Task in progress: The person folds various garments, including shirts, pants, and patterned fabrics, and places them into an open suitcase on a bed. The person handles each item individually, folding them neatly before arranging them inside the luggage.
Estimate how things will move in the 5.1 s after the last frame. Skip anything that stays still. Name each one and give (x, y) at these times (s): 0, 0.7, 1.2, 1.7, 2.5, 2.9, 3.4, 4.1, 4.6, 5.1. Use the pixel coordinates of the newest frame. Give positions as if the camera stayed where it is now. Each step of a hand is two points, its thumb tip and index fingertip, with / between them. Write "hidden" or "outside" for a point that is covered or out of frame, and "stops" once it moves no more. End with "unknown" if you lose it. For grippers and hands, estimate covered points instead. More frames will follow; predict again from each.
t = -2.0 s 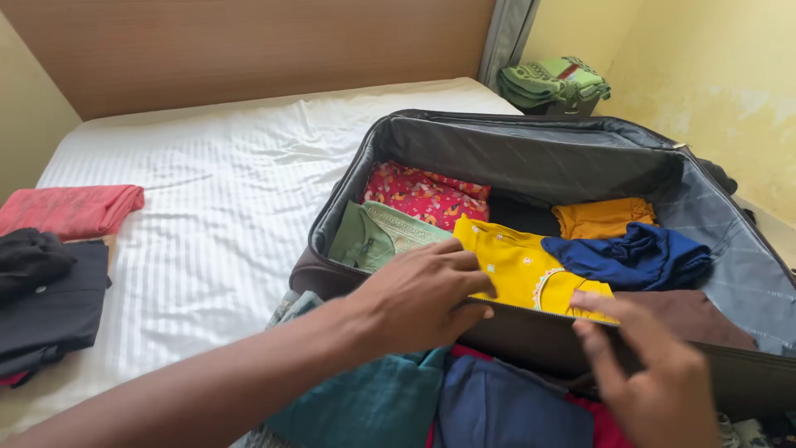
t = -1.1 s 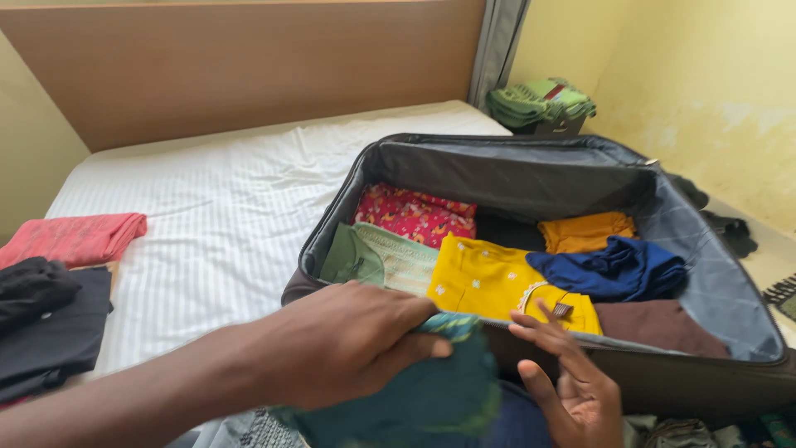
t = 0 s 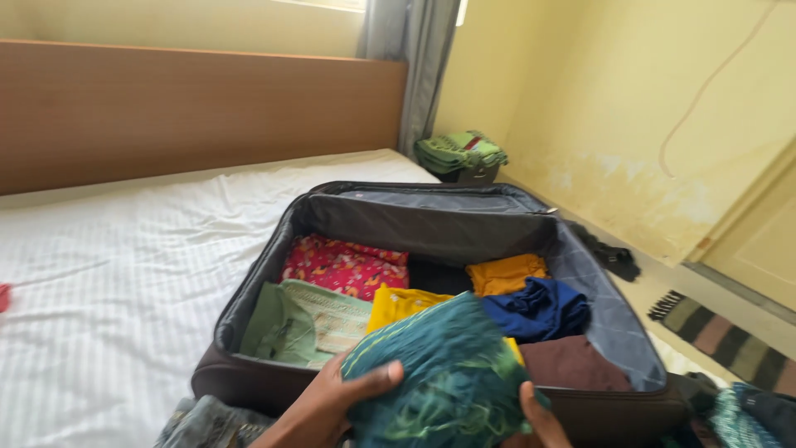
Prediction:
teal garment with green fringe: (438, 380) (474, 353) (576, 300) (546, 302) (545, 276) (546, 265) (537, 277) (523, 287) (522, 295) (517, 288)
left hand: (402, 376)/(405, 354) (461, 366)/(410, 296) (516, 322)/(522, 295) (484, 283)/(532, 298) (529, 289)/(516, 269) (537, 274)/(525, 265) (511, 301)/(497, 264) (510, 304)/(514, 280) (528, 336)/(524, 312) (530, 334)/(519, 295)
right hand: (529, 395)/(499, 383) (536, 376)/(542, 326) (625, 305)/(627, 270) (614, 297)/(580, 289) (610, 309)/(621, 270) (591, 292)/(579, 264) (587, 292)/(568, 270) (545, 299)/(540, 283) (533, 329)/(532, 306) (533, 310)/(533, 290)

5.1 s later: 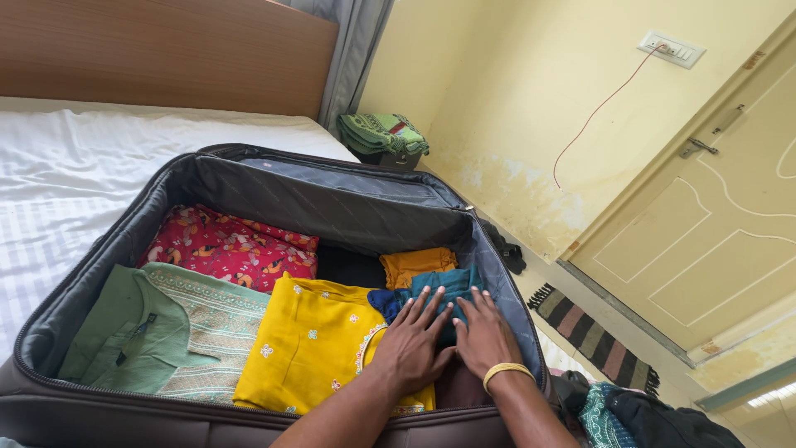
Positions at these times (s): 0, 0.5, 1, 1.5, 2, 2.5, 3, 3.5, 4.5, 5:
teal garment with green fringe: (445, 296) (438, 308) (454, 342) stops
left hand: (453, 348)/(446, 304) (437, 347)/(438, 332) outside/(397, 385) outside outside outside outside outside/(238, 435) outside/(280, 421) outside/(257, 424)
right hand: (458, 320)/(460, 298) (455, 334)/(457, 322) outside/(415, 427) outside outside outside outside (381, 447)/(400, 406) outside/(355, 368) outside/(296, 399)

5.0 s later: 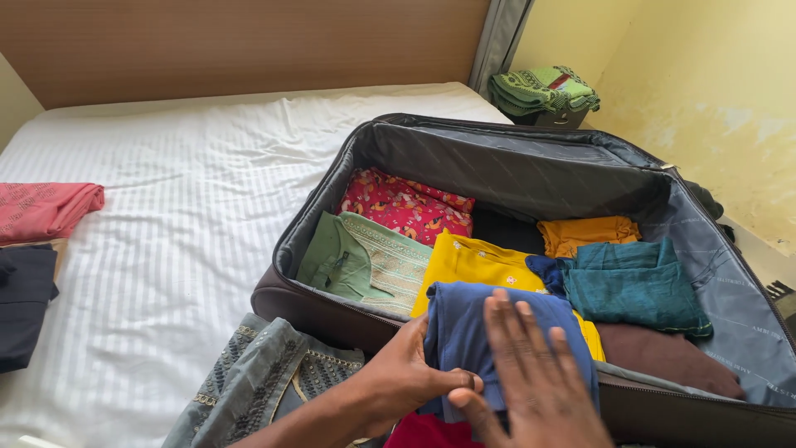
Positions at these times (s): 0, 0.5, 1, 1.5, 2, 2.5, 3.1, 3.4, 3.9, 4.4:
folded slate-blue garment: (498, 342) (511, 352) (555, 340) (508, 332) (513, 333) (533, 326) (539, 328) (539, 328) (550, 331) (553, 303)
left hand: (473, 376)/(465, 320) (443, 323)/(453, 287) (448, 415)/(470, 359) (456, 329)/(448, 312) (472, 399)/(434, 246) (467, 360)/(446, 321) (454, 340)/(444, 319) (452, 345)/(450, 331) (437, 338)/(436, 327) (492, 277)/(469, 257)
right hand: (463, 396)/(501, 302) (533, 399)/(581, 293) (610, 335)/(612, 317) (565, 338)/(606, 280) (531, 348)/(563, 294) (559, 337)/(576, 305) (582, 331)/(590, 304) (577, 334)/(584, 305) (595, 363)/(590, 328) (594, 314)/(614, 255)

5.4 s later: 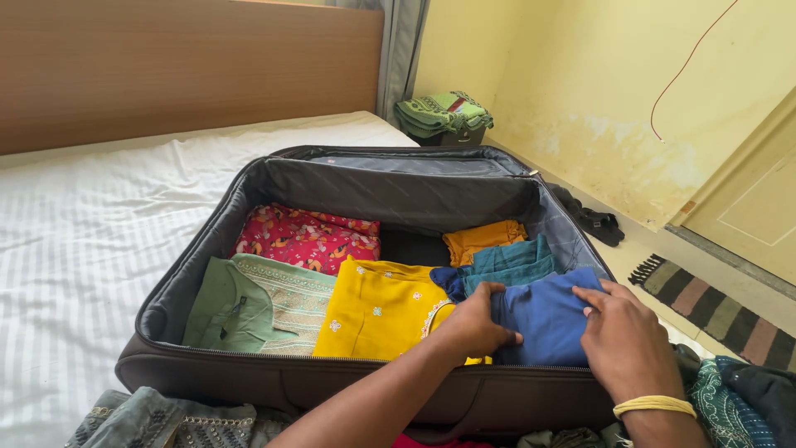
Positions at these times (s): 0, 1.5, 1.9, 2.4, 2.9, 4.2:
folded slate-blue garment: (547, 320) (539, 338) (475, 354) stops
left hand: (520, 344)/(498, 287) (516, 347)/(520, 315) (373, 444)/(394, 428) outside outside outside
right hand: (593, 312)/(576, 293) (538, 337)/(545, 309) (476, 343)/(480, 301) outside/(345, 437) outside outside

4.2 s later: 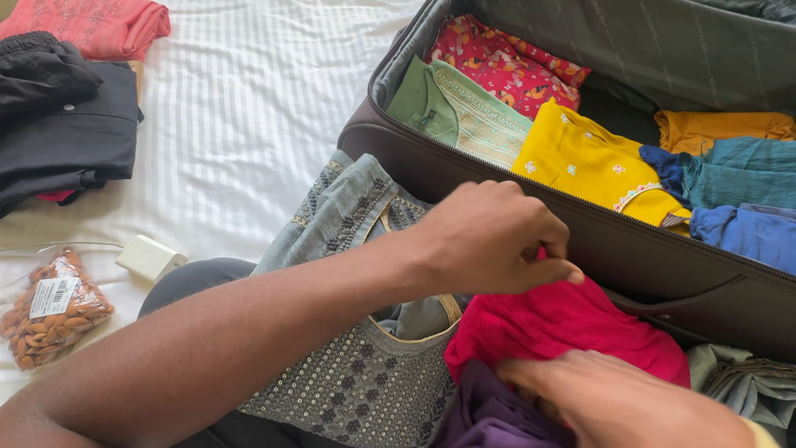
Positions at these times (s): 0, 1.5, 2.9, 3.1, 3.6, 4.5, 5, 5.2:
folded purple garment: (500, 414) (595, 211) (609, 198) (694, 173) (683, 205) (593, 202) (577, 205) (579, 209)
left hand: (572, 281)/(537, 265) (555, 174)/(504, 104) (610, 157)/(617, 107) (553, 96)/(550, 40) (611, 179)/(621, 164) (548, 173)/(540, 139) (538, 178)/(535, 144) (539, 178)/(534, 147)
right hand: (573, 437)/(520, 370) (704, 239)/(764, 181) (567, 245)/(652, 137) (711, 216)/(738, 147) outside (569, 226)/(626, 146) (688, 215)/(718, 184) (737, 207)/(756, 193)

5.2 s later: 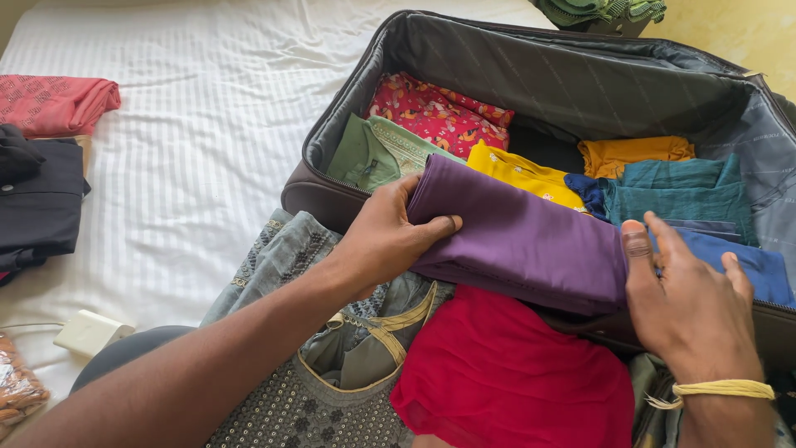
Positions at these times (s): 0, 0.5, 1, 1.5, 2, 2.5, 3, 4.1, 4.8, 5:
folded purple garment: (522, 236) (525, 237) (547, 238) (602, 184) (697, 96) (636, 116) (595, 135) (589, 139) stops
left hand: (459, 223)/(456, 194) (460, 227)/(456, 196) (465, 228)/(464, 201) (535, 182)/(528, 160) (627, 120)/(608, 84) (588, 133)/(573, 64) (567, 159)/(549, 123) (552, 174)/(564, 159) (549, 175)/(536, 173) (561, 166)/(544, 165)
right hand: (635, 229)/(655, 214) (613, 240)/(611, 262) (600, 255)/(649, 199) (668, 201)/(660, 165) (736, 115)/(736, 87) (655, 158)/(658, 115) (616, 171)/(620, 130) (605, 166)/(610, 167) (621, 168)/(615, 168) (646, 153)/(632, 144)

